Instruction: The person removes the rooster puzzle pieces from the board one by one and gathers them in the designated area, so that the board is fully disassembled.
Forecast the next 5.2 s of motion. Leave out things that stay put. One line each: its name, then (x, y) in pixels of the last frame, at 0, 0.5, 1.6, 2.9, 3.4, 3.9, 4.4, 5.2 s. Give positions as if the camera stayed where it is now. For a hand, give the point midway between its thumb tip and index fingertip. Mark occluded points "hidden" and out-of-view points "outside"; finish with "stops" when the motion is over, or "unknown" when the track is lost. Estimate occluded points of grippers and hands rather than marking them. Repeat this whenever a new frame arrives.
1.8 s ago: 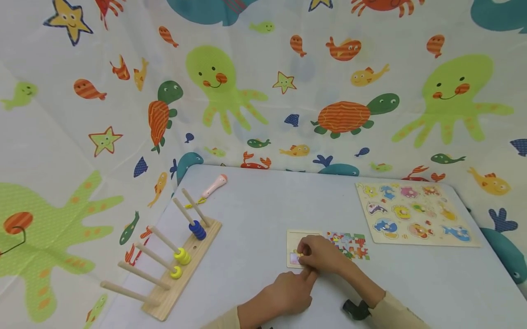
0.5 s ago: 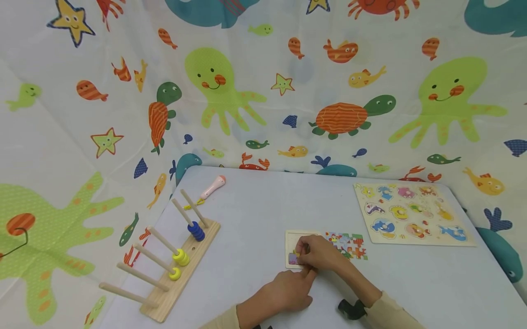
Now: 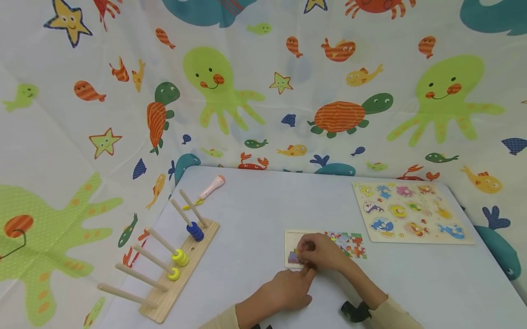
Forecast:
purple corner puzzle piece: (294, 257) (333, 254) (334, 264) hidden hidden hidden hidden (334, 263)
yellow and purple puzzle piece: hidden (302, 259) (302, 259) (302, 259) (300, 256) (300, 256) (301, 256) (331, 246)
right hand: (297, 255) (336, 254) (336, 262) (302, 255) (301, 255) (301, 256) (302, 257) (331, 246)

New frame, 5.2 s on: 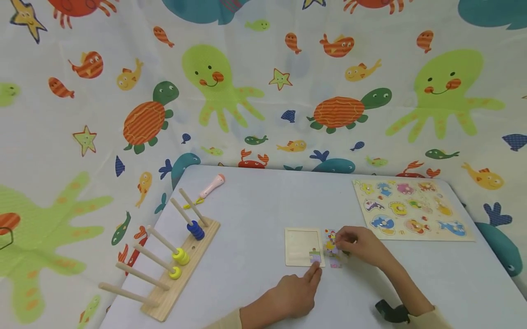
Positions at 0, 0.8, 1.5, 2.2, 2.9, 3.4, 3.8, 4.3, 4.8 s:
yellow and purple puzzle piece: (333, 246) (347, 262) (347, 262) (346, 262) hidden hidden hidden (347, 263) (347, 263)
green and purple corner puzzle piece: (315, 257) (315, 257) (315, 257) (315, 257) (315, 257) (315, 256) (315, 257) (351, 249) (365, 266)
right hand: (332, 245) (351, 262) (350, 263) (347, 257) (315, 258) (315, 259) (316, 257) (348, 252) (367, 265)

